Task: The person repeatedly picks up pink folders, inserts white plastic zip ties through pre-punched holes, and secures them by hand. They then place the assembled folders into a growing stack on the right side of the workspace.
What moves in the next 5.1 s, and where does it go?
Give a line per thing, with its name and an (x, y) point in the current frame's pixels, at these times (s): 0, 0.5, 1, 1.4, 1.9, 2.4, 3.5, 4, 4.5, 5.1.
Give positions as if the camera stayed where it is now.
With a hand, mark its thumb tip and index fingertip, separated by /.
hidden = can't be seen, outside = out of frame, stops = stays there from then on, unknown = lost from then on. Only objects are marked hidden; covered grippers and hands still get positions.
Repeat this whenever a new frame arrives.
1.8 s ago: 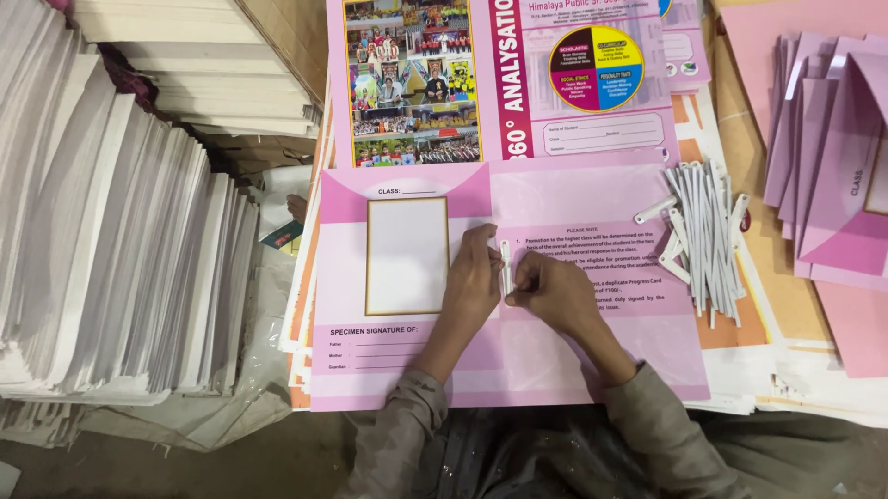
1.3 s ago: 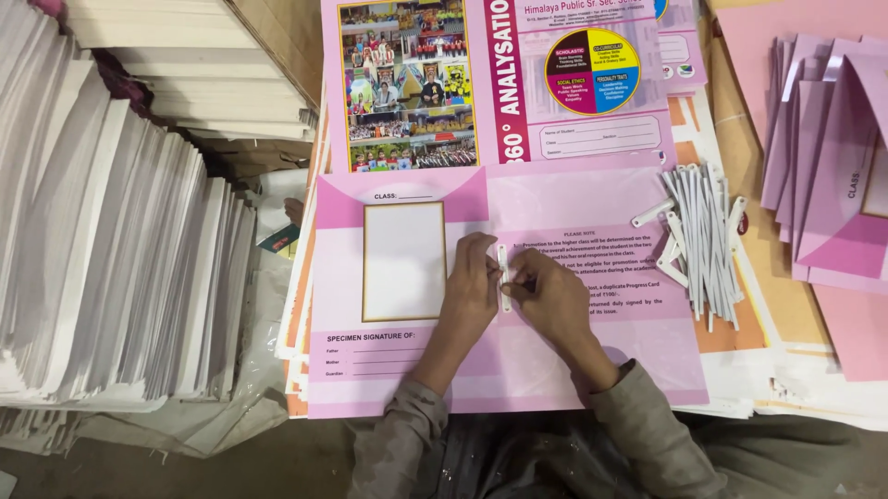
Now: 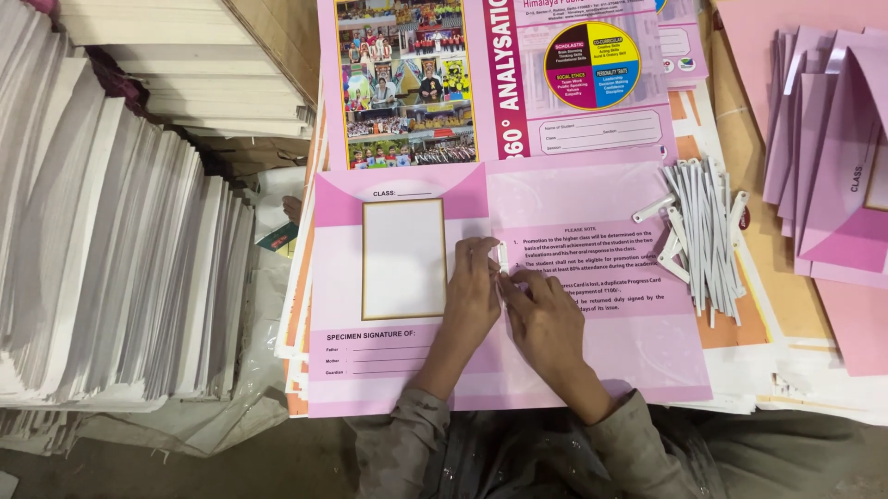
pink printed folder: (502, 287) (502, 287) (502, 287) (502, 287) (502, 287) (502, 287) (489, 307) (409, 304) (408, 314) (552, 258)
white plastic fastener bar: (502, 266) (501, 276) (505, 278) (507, 279) (505, 285) hidden hidden hidden hidden hidden
left hand: (490, 277)/(495, 243) (493, 274)/(498, 237) (494, 286)/(504, 249) (500, 297)/(504, 261) (485, 299)/(494, 263) (516, 285)/(502, 239) (498, 258)/(477, 223) (408, 316)/(407, 275) (489, 209)/(472, 169) (415, 263)/(419, 222)
right hand: (512, 303)/(502, 280) (504, 288)/(504, 274) (506, 282)/(513, 275) (508, 268)/(515, 262) (533, 342)/(518, 310) (516, 330)/(514, 291) (543, 342)/(541, 283) (460, 375)/(480, 314) (473, 426)/(472, 360) (871, 313)/(852, 277)

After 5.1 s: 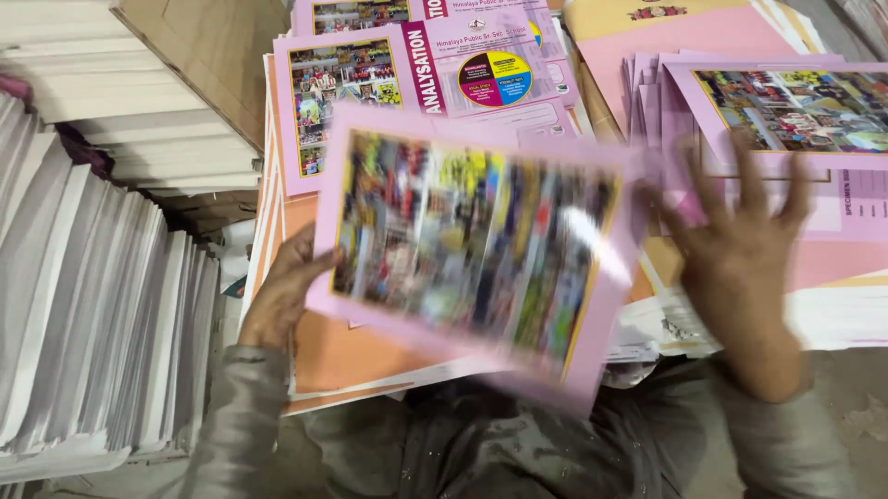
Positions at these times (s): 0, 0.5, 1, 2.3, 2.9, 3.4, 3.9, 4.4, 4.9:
pink printed folder: (472, 249) (744, 64) (827, 161) (815, 139) (752, 179) stops
pink printed folder: (423, 86) (423, 86) (423, 86) (423, 86) (415, 88) (279, 65) (423, 254) (335, 282) (348, 271)
left hand: (345, 255)/(349, 224) (565, 126)/(571, 85) (633, 291)/(636, 281) (471, 164)/(459, 156) (371, 216)/(368, 208) (309, 192)/(281, 153) (422, 286)/(398, 252) (317, 265)/(302, 234) (457, 309)/(451, 268)
right hand: (657, 236)/(634, 209) (705, 175)/(701, 137) (853, 248)/(838, 212) (853, 239)/(823, 201) (456, 167)/(449, 140) (367, 191)/(368, 184) (506, 281)/(500, 270) (427, 347)/(384, 315) (433, 357)/(418, 335)

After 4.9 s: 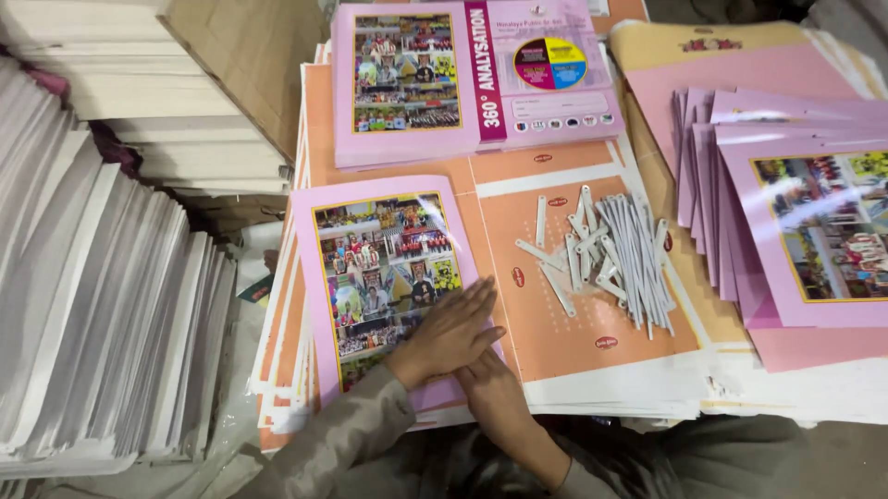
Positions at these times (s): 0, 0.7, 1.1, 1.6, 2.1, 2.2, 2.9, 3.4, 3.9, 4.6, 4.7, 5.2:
pink printed folder: (391, 291) (391, 309) (383, 298) (405, 305) (396, 303) (399, 303) (396, 305) (398, 305) (393, 303) (396, 300) (395, 300) (415, 277)
thin white plastic tie: hidden hidden hidden (629, 244) (573, 229) hidden hidden hidden (512, 285) stops
left hand: (497, 336)/(491, 292) (460, 208)/(437, 169) (325, 253)/(280, 192) (328, 297)/(315, 234) (312, 315)/(312, 248) (311, 314)/(313, 247) (305, 302)/(316, 239) (300, 302)/(318, 239) (297, 301)/(320, 240) (288, 298)/(321, 239) (288, 297)/(323, 238) (338, 288)/(372, 254)
right hand: (468, 383)/(453, 359) (472, 390)/(453, 333) (454, 410)/(456, 334) (623, 252)/(631, 249) (575, 258)/(568, 235) (538, 273)/(520, 253) (500, 273)/(492, 259) (486, 279)/(480, 262) (506, 312)/(505, 303) (494, 303)/(499, 296) (492, 304)/(500, 300) (513, 295)/(521, 265)

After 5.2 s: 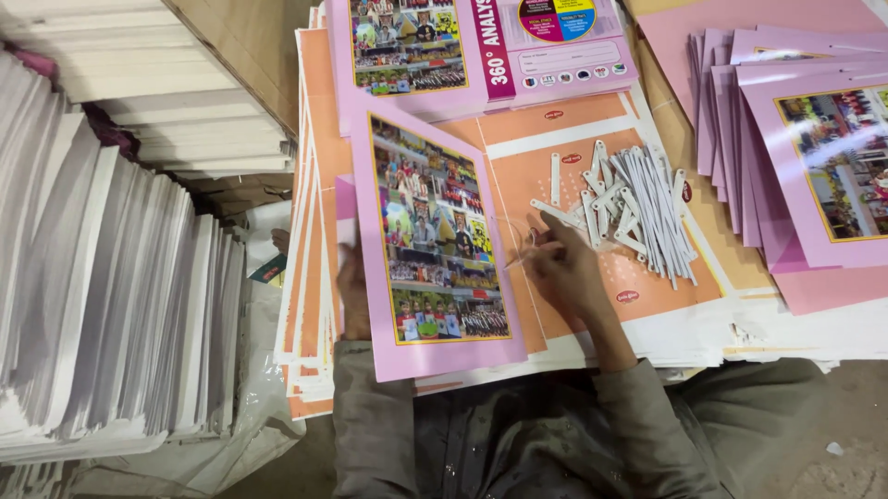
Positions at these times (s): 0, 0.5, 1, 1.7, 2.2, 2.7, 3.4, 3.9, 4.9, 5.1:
pink printed folder: (433, 238) (501, 250) (508, 251) (506, 251) (465, 268) (415, 286) (429, 288) (432, 286) stops
thin white plastic tie: (524, 245) hidden hidden hidden (475, 259) (422, 269) (439, 276) (439, 277) hidden hidden
white plastic fastener bar: hidden hidden hidden hidden hidden (592, 192) (489, 240) (450, 261) (440, 271) (440, 271)
left hand: (355, 256)/(386, 222) (522, 298)/(495, 216) (497, 219)/(481, 184) (506, 224)/(495, 181) (459, 226)/(451, 198) (418, 246)/(408, 220) (437, 248)/(425, 242) (431, 250)/(426, 244) (445, 290)/(441, 287) (445, 290)/(434, 280)
right hand: (527, 256)/(533, 225) (558, 264)/(555, 251) (566, 328)/(568, 294) (517, 268)/(523, 263) (509, 270)/(509, 253) (605, 205)/(594, 191) (484, 238)/(486, 234) (445, 258)/(442, 253) (437, 258)/(433, 257) (435, 261)/(433, 258)

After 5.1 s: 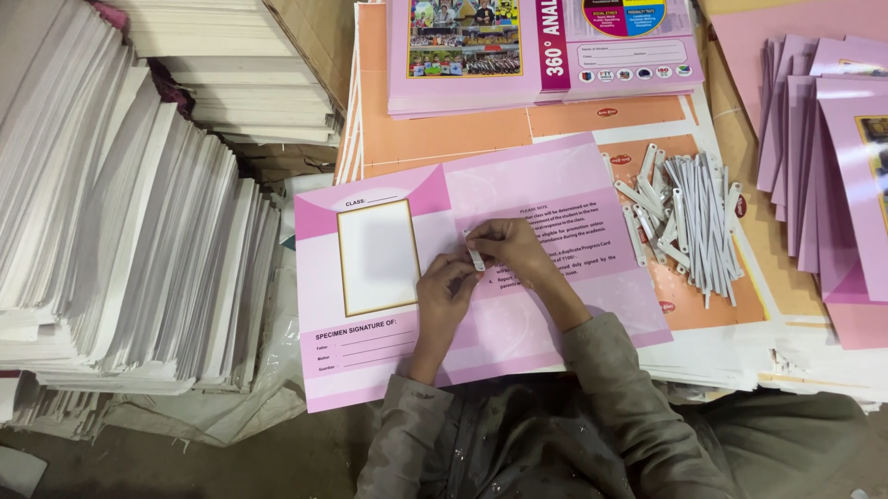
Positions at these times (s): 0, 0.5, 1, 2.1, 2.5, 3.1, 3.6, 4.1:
pink printed folder: (472, 268) (470, 268) (482, 242) stops
white plastic fastener bar: (476, 255) (473, 256) (482, 230) stops
left hand: (479, 275)/(470, 264) (490, 281)/(469, 231) (490, 255)/(477, 207) (472, 237)/(476, 191) (475, 242)/(476, 192) (475, 230)/(473, 186) (469, 226)/(470, 186) (478, 233)/(473, 189)
right hand: (472, 244)/(469, 242) (490, 274)/(485, 259) (496, 247)/(496, 240) (493, 235)/(491, 222) (488, 218)/(479, 208) (486, 218)/(483, 203) (481, 218)/(484, 208) (486, 224)/(485, 205)

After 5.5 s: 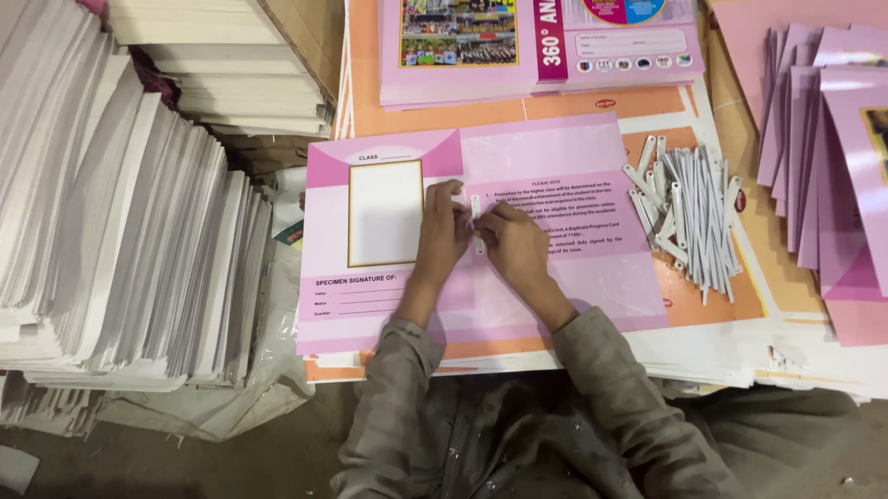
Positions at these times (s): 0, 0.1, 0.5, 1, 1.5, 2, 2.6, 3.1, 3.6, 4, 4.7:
pink printed folder: (475, 233) (475, 233) (475, 233) (475, 233) (475, 233) (475, 233) (475, 233) (475, 233) (429, 268) (447, 256) (412, 242)
white plastic fastener bar: (477, 225) (475, 223) (477, 223) (478, 225) (479, 223) (478, 223) (477, 224) (477, 226) (436, 254) (445, 250) hidden
left hand: (463, 216)/(462, 183) (463, 220)/(464, 185) (465, 225)/(466, 183) (464, 213)/(462, 175) (467, 221)/(470, 180) (471, 232)/(468, 188) (469, 241)/(471, 195) (470, 240)/(476, 199) (408, 283)/(405, 249) (421, 276)/(414, 238) (427, 293)/(406, 243)
right hand: (477, 227)/(476, 223) (477, 229)/(476, 224) (474, 228)/(486, 211) (479, 228)/(477, 224) (480, 223)/(481, 219) (480, 220)/(485, 211) (485, 215)/(484, 205) (484, 208)/(486, 200) (626, 311)/(638, 292) (630, 252)/(607, 244) (451, 307)/(475, 254)

